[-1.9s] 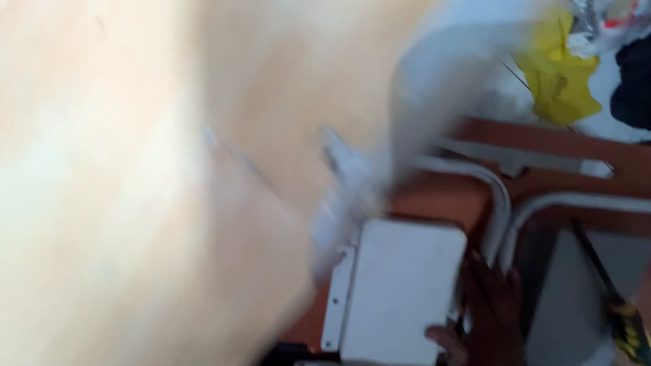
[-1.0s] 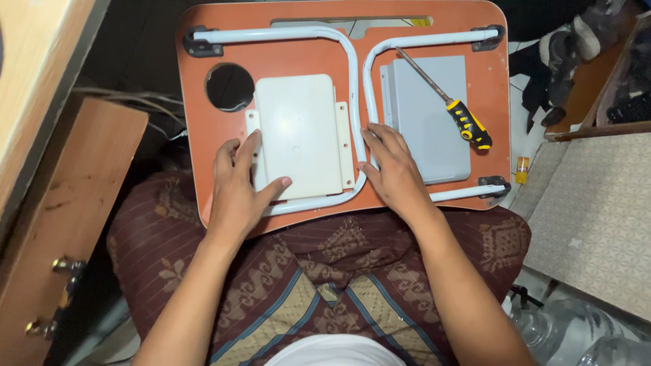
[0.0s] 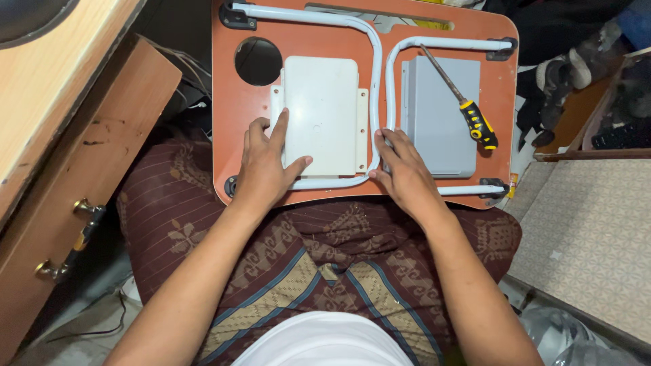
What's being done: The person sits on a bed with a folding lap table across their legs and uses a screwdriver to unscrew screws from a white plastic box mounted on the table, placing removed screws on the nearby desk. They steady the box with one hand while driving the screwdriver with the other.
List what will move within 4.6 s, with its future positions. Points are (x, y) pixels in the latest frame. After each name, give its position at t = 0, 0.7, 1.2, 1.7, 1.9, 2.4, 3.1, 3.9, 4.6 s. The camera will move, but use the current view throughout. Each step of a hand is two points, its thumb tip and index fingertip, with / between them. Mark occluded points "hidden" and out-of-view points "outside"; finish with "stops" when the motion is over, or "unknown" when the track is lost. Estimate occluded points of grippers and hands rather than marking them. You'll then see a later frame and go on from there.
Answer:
white plastic box: (320, 117) (323, 122) (320, 128) (324, 129) (326, 129) (327, 134) (328, 139) (326, 132) (320, 134)
left hand: (309, 163)/(284, 113) (321, 181)/(297, 120) (321, 184)/(296, 124) (324, 186)/(300, 127) (325, 187)/(302, 128) (326, 193)/(305, 135) (329, 197)/(306, 140) (322, 192)/(298, 137) (274, 112)/(276, 90)
right hand: (371, 175)/(379, 134) (370, 186)/(377, 150) (370, 192)/(374, 155) (375, 191)/(374, 164) (375, 191)/(375, 164) (378, 190)/(378, 168) (374, 138)/(372, 114) (371, 135)/(372, 108) (385, 151)/(386, 133)

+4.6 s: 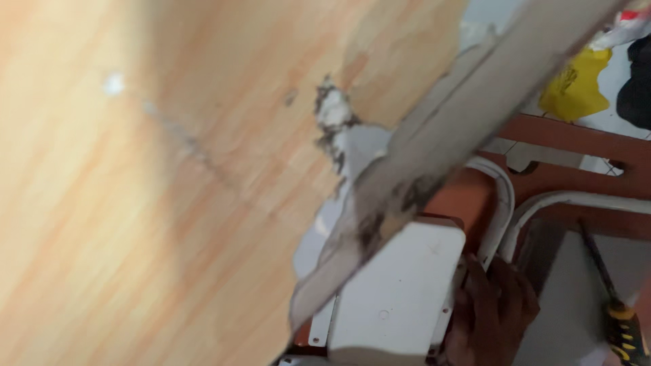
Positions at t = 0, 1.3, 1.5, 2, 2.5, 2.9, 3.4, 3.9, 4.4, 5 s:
white plastic box: (392, 293) (409, 357) stops
left hand: (335, 240)/(343, 210) (296, 295)/(293, 261) (312, 283)/(310, 250) (322, 281)/(323, 247) (323, 271)/(333, 236) (330, 332)/(329, 290) unknown
right hand: (466, 292)/(470, 262) (459, 359)/(470, 330) (440, 336)/(456, 311) (447, 320)/(459, 295) (450, 311)/(463, 287) (482, 324)/(494, 299) (507, 333)/(528, 309) (500, 354)/(520, 328) outside/(517, 353) outside

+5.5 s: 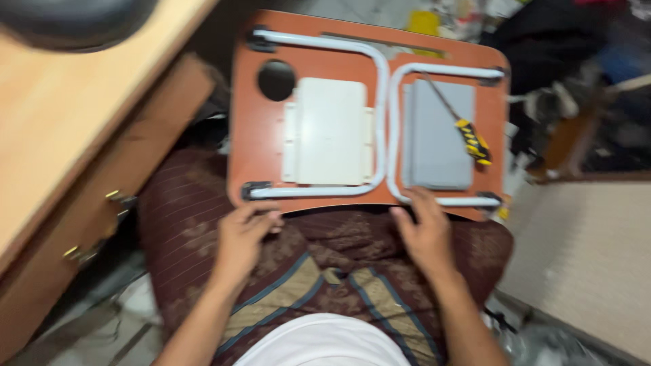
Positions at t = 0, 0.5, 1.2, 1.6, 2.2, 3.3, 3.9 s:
yellow and black screwdriver: (461, 122) (461, 122) (461, 122) (461, 122) (455, 158) (364, 248) (413, 203)
small metal screw: hidden hidden hidden hidden hidden (286, 196) (347, 162)
left hand: (276, 214)/(280, 208) (284, 206)/(287, 202) (322, 245)/(321, 245) (323, 247)/(325, 245) (296, 195)/(302, 191) (277, 194)/(280, 188) (340, 164)/(341, 158)
right hand: (395, 210)/(404, 193) (365, 225)/(374, 205) (384, 212)/(390, 196) (465, 158)/(489, 132) (470, 183)/(459, 167) (370, 273)/(373, 238) (437, 233)/(434, 199)

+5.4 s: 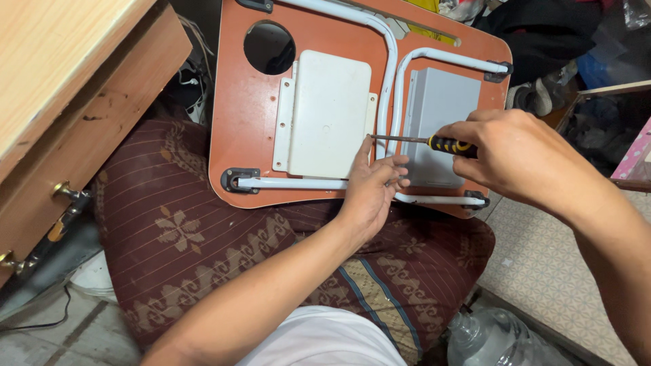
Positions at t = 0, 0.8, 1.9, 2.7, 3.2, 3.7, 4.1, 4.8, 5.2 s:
yellow and black screwdriver: (429, 141) (416, 142) (414, 147) (421, 147) (410, 148) stops
left hand: (394, 172)/(371, 139) (346, 159)/(328, 97) (343, 163)/(327, 104) stops
right hand: (456, 164)/(443, 131) (443, 158)/(440, 144) (446, 167)/(431, 142) (434, 160)/(438, 136) (421, 152)/(441, 161) (449, 161)/(429, 130) (420, 156)/(436, 159) (427, 150)/(430, 140) (433, 165)/(429, 135)

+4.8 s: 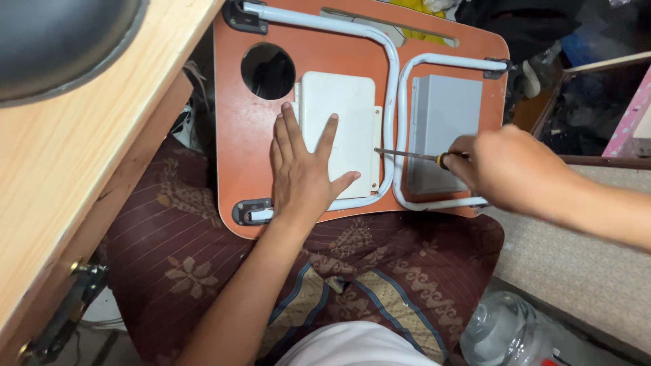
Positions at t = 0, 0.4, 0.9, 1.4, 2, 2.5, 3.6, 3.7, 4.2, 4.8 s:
yellow and black screwdriver: (439, 160) (438, 160) (427, 164) (432, 163) (434, 151) (434, 157) (433, 159) (432, 157) (437, 153) (438, 147)
right hand: (451, 161)/(452, 148) (461, 178)/(454, 145) (439, 166)/(452, 165) (463, 174)/(467, 155) (470, 168)/(454, 137) (451, 181)/(454, 147) (457, 171)/(458, 153) (444, 156)/(456, 154) (481, 172)/(460, 140) (458, 169)/(457, 133)

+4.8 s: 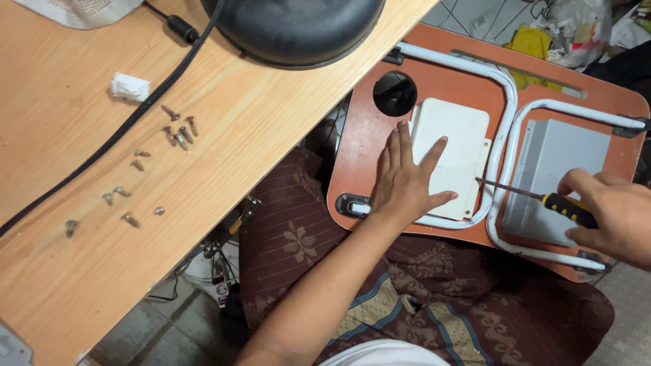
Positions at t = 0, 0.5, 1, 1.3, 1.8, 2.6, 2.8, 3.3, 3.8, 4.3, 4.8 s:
yellow and black screwdriver: (544, 199) (553, 195) (556, 196) (555, 208) (554, 208) (542, 208) (550, 201) (547, 204) (553, 200) (550, 210) (549, 211)
right hand: (567, 228)/(571, 188) (561, 198)/(569, 192) (586, 214)/(574, 192) (564, 212)/(585, 214) (616, 238)/(584, 202) (577, 229)/(572, 200) (561, 206)/(576, 203) (586, 225)/(582, 199) (610, 239)/(575, 199) (565, 224)/(578, 207) (567, 219)/(592, 219)

